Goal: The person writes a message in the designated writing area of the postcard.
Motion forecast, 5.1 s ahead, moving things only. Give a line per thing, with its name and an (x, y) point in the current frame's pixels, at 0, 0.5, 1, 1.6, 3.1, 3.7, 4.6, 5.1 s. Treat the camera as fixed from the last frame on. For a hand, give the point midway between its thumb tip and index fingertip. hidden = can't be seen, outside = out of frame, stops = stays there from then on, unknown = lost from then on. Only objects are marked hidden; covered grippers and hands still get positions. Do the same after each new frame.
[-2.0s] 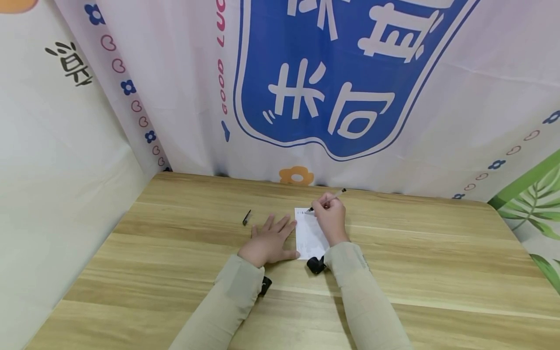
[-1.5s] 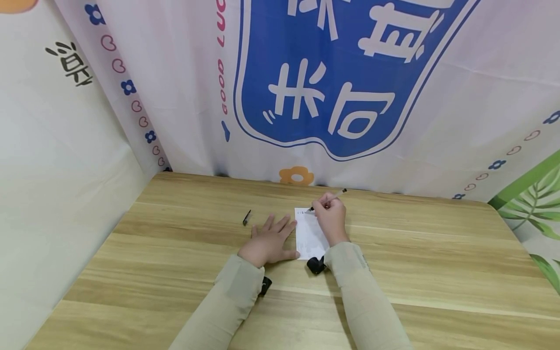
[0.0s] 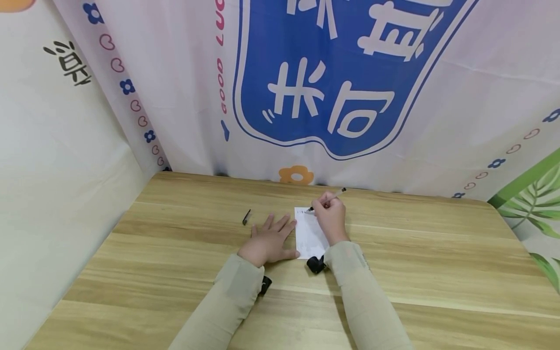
clear pen with black grip: (326, 200) (326, 201) (326, 201) (330, 199) (346, 219) stops
right hand: (308, 204) (308, 204) (309, 203) (312, 201) (327, 216) stops

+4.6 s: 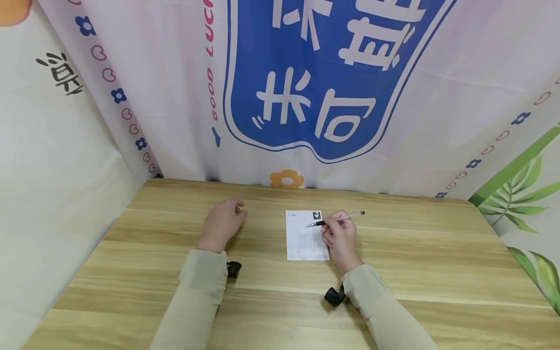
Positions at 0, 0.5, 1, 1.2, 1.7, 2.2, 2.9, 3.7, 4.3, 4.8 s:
black pen cap: (239, 219) (239, 218) (239, 218) (239, 218) (241, 217) (254, 215) (273, 221) (287, 222) (290, 223) (294, 224)
left hand: (238, 208) (231, 219) (232, 222) (232, 222) (234, 220) (248, 218) (265, 223) (276, 224) (281, 225) (285, 226)

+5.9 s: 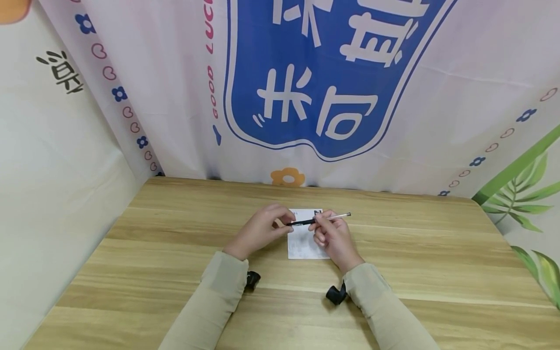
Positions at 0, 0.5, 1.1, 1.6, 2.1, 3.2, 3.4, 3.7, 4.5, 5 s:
clear pen with black grip: (322, 220) (322, 220) (323, 220) (323, 221) (322, 222) (311, 218) (307, 220) (305, 223) (305, 236) (307, 235)
black pen cap: (297, 224) (296, 222) (298, 223) (297, 224) (297, 225) (288, 211) (286, 207) (284, 205) (294, 211) (295, 209)
left hand: (286, 225) (284, 225) (286, 227) (286, 227) (285, 228) (275, 210) (273, 203) (273, 200) (285, 205) (286, 203)
right hand: (309, 217) (310, 217) (311, 217) (311, 219) (309, 220) (310, 216) (306, 218) (300, 222) (295, 228) (297, 227)

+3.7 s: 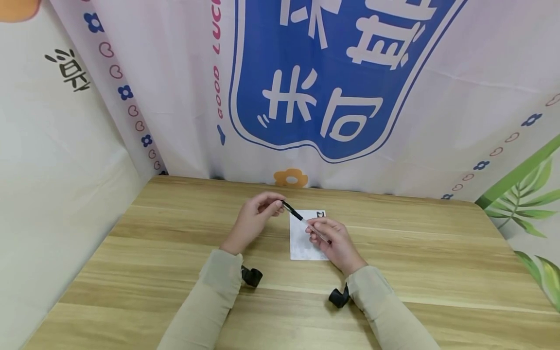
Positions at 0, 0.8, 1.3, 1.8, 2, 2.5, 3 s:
clear pen with black grip: (308, 224) (308, 237) (310, 236) (318, 227) (322, 225) (328, 227) hidden
black pen cap: (288, 206) (297, 212) (299, 210) (311, 202) (316, 200) (323, 202) hidden
left hand: (276, 201) (288, 206) (290, 204) (286, 205) (284, 208) (281, 212) unknown
right hand: (303, 223) (298, 229) (300, 228) (307, 221) (312, 216) (317, 218) unknown

